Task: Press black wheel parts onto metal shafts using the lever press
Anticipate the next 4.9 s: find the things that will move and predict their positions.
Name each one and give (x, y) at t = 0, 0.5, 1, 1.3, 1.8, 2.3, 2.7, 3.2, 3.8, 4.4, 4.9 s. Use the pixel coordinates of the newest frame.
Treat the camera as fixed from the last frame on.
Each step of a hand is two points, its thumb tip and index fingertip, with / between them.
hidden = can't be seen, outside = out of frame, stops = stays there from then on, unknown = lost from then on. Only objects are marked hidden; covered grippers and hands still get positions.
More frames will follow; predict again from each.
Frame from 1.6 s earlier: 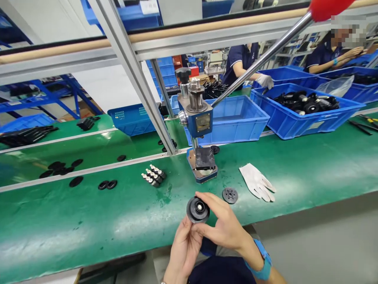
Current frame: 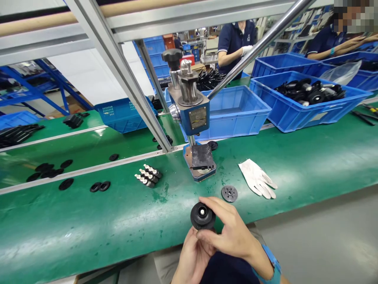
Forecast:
black wheel and shaft assembly: (203, 216) (265, 169) hidden hidden hidden hidden hidden hidden hidden hidden hidden
dark grey shaft with white tip: hidden hidden hidden hidden hidden (150, 172) (201, 206) (207, 216) (212, 232) stops
right hand: (200, 232)/(198, 199) (271, 167)/(261, 164) (326, 71)/(307, 83) (238, 177)/(233, 181) (153, 172)/(153, 174) (165, 180)/(166, 183) (206, 196)/(206, 198) (214, 220)/(209, 210) (213, 235)/(210, 228) stops

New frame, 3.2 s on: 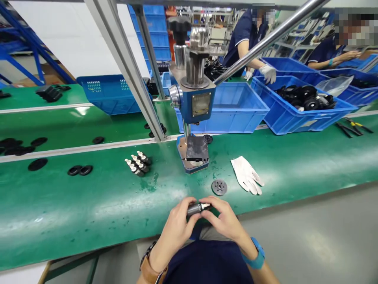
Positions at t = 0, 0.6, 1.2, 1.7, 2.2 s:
dark grey shaft with white tip: (196, 208) (199, 224) (201, 225) (198, 226) (193, 219)
left hand: (196, 213)/(196, 204) (200, 230)/(198, 227) (200, 230)/(199, 230) (201, 232)/(196, 229) (195, 223)/(191, 222)
right hand: (203, 212)/(199, 202) (201, 227)/(198, 220) (203, 228)/(200, 218) (203, 226)/(199, 219) (197, 222)/(193, 213)

